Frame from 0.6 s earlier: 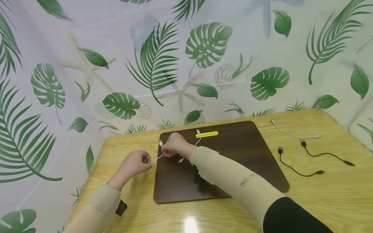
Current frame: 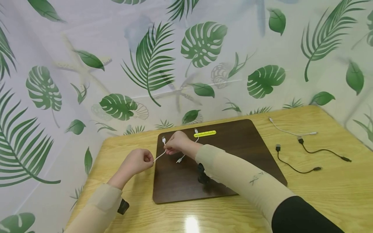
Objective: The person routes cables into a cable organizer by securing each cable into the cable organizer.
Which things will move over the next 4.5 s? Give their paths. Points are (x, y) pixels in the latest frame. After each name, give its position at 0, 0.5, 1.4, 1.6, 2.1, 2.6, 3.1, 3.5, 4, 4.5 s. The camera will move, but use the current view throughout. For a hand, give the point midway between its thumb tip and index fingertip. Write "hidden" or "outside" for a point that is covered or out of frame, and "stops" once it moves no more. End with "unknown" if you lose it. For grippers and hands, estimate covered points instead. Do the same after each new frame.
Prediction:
white USB cable: (161, 155) (167, 151) (179, 149) (182, 148) (186, 148) (190, 148) (194, 148) (195, 145) stops
left hand: (160, 159) (167, 156) (181, 154) (183, 154) (188, 155) (193, 154) (197, 153) (198, 151) stops
right hand: (173, 146) (179, 141) (191, 137) (193, 137) (198, 136) (202, 135) (206, 135) stops

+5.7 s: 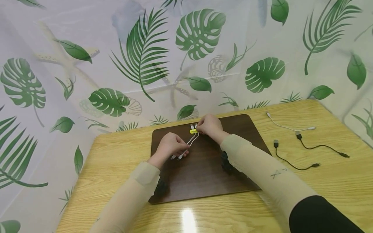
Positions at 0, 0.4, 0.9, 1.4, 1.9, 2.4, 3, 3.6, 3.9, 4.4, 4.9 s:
left hand: (195, 146) (195, 146) (194, 146) (194, 147) (194, 147) (193, 147) (190, 150) (188, 150) (186, 150) (183, 148) (184, 144)

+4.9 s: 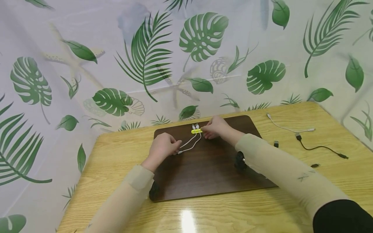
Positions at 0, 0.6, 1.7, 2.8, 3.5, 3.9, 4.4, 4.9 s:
left hand: (186, 144) (189, 143) (200, 144) (215, 148) (224, 150) (230, 152) (240, 154) (249, 156)
right hand: (207, 131) (206, 135) (216, 141) (230, 147) (239, 153) (247, 156) (256, 159) (271, 163)

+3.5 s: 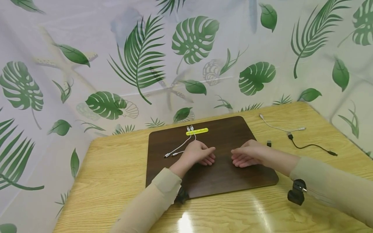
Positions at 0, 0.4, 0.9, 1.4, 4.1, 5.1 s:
black USB cable: (269, 144) (269, 144) (269, 144) (269, 144) (289, 164) (290, 167)
left hand: (218, 151) (224, 152) (234, 154) (243, 155) (267, 149) (268, 150)
right hand: (233, 152) (241, 155) (250, 158) (264, 161) unknown

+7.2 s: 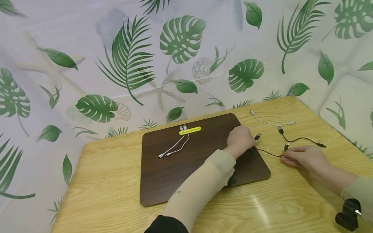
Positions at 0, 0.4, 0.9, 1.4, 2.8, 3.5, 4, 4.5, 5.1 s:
black USB cable: (268, 152) (264, 148) (259, 146) (253, 148) (235, 144) (225, 142) (222, 141) (217, 141) (211, 139)
left hand: (253, 142) (249, 141) (244, 139) (240, 138) (225, 135) (217, 132) (213, 131) (208, 130) (202, 129)

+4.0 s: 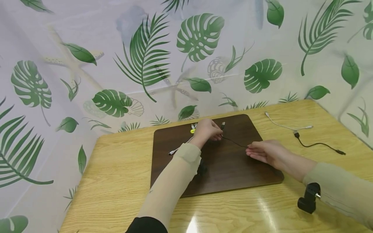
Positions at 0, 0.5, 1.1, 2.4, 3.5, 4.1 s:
black USB cable: (234, 142) (228, 141) (222, 139) (214, 140) stops
left hand: (225, 132) (220, 130) (214, 129) (209, 125) (207, 127) (204, 128)
right hand: (248, 143) (242, 144) (235, 142) (227, 142) (225, 143) (224, 144)

